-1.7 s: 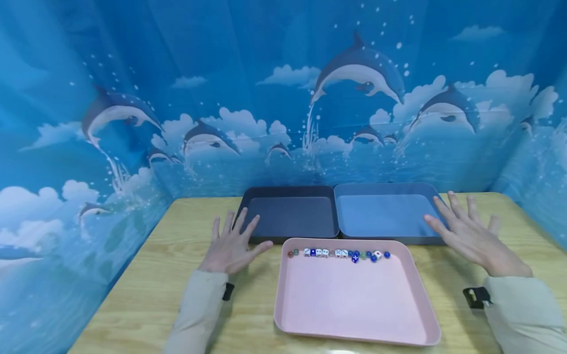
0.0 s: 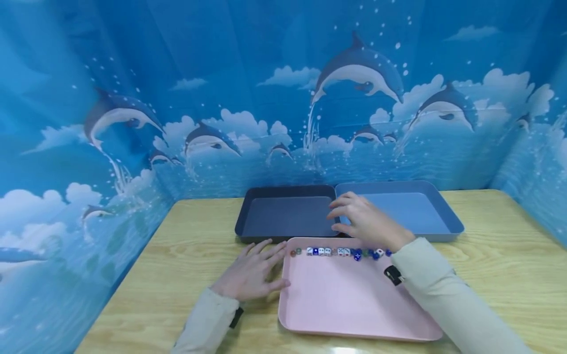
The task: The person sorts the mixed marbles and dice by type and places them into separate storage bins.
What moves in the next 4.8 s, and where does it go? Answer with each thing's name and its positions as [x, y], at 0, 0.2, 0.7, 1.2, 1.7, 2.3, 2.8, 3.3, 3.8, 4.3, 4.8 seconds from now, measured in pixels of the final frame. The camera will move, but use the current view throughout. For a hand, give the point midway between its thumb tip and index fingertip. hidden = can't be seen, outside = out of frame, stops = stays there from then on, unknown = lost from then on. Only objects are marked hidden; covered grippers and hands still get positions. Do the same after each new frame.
white die: [309, 252] [309, 252] [309, 252] [309, 252] [308, 250] [306, 248] [304, 246] [304, 233] hidden hidden hidden
right hand: [328, 226] [318, 235] [307, 248] [305, 254] [306, 253] [307, 254] [303, 249] [298, 238] [303, 222] [301, 213] [303, 211]

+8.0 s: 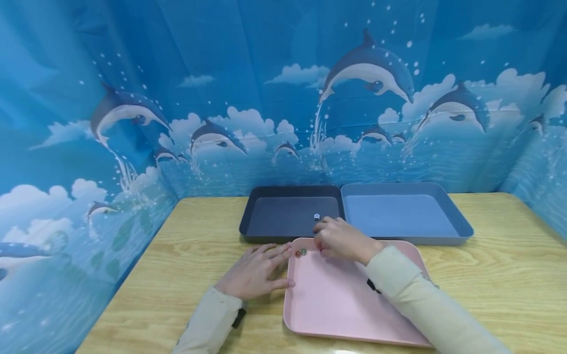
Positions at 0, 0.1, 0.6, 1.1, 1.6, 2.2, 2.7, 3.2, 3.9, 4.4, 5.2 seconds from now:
blue die: [322, 253] [322, 253] [321, 254] [322, 253] [318, 249] [314, 240] [314, 228] [319, 217] stops
right hand: [320, 255] [320, 256] [321, 258] [319, 255] [317, 253] [311, 245] [311, 231] [317, 220] [322, 212] [322, 211] [326, 214]

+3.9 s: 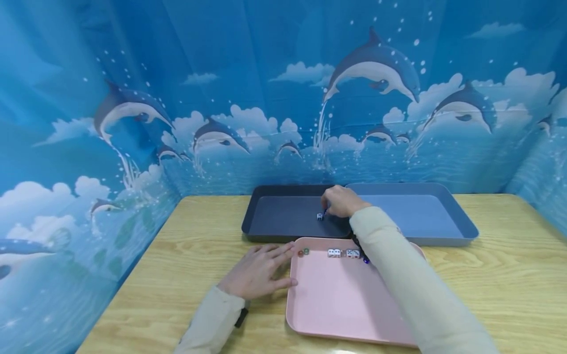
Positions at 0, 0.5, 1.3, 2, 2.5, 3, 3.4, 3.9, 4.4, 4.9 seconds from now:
right hand: [325, 212] [325, 211] [329, 214] [333, 222] [333, 232] [331, 245] [331, 251] [329, 258] [327, 256] [325, 255]

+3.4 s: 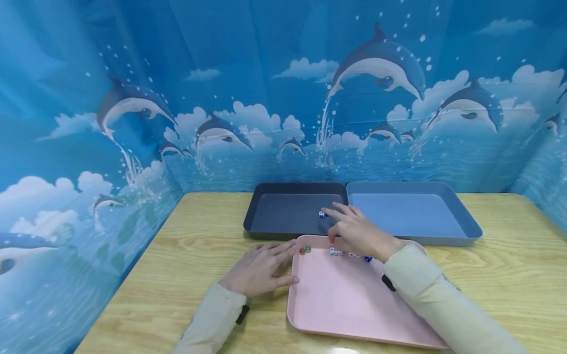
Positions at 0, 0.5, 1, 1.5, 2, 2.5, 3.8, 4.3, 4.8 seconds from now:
white die: [332, 252] [332, 252] [330, 250] [329, 250] [328, 249] [323, 233] hidden [335, 214] [335, 215]
right hand: [333, 249] [331, 257] [329, 255] [327, 253] [326, 254] [322, 238] [328, 211] stops

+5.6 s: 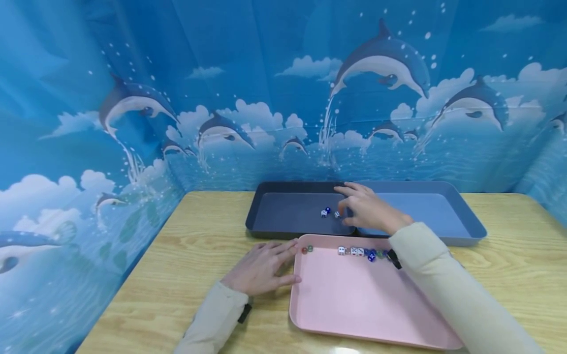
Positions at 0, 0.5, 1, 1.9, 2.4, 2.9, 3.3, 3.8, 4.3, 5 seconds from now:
white die: [341, 251] [341, 251] [341, 251] [342, 250] [339, 247] [337, 236] [337, 221] [336, 209] [334, 209] [330, 217]
right hand: [340, 221] [343, 236] [343, 246] [341, 253] [338, 250] [335, 242] [334, 224] [333, 209] [331, 208] [327, 211]

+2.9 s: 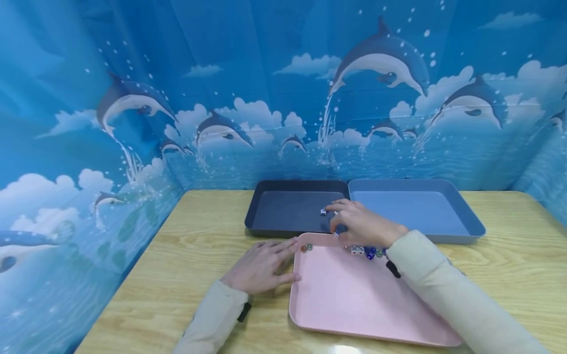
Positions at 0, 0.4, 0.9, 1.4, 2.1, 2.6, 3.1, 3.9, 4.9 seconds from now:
white die: [336, 235] [336, 220] [335, 207] [333, 207] [330, 216] stops
right hand: [334, 240] [333, 223] [332, 208] [330, 207] [327, 209] [327, 209] [328, 217] [339, 225] [355, 250]

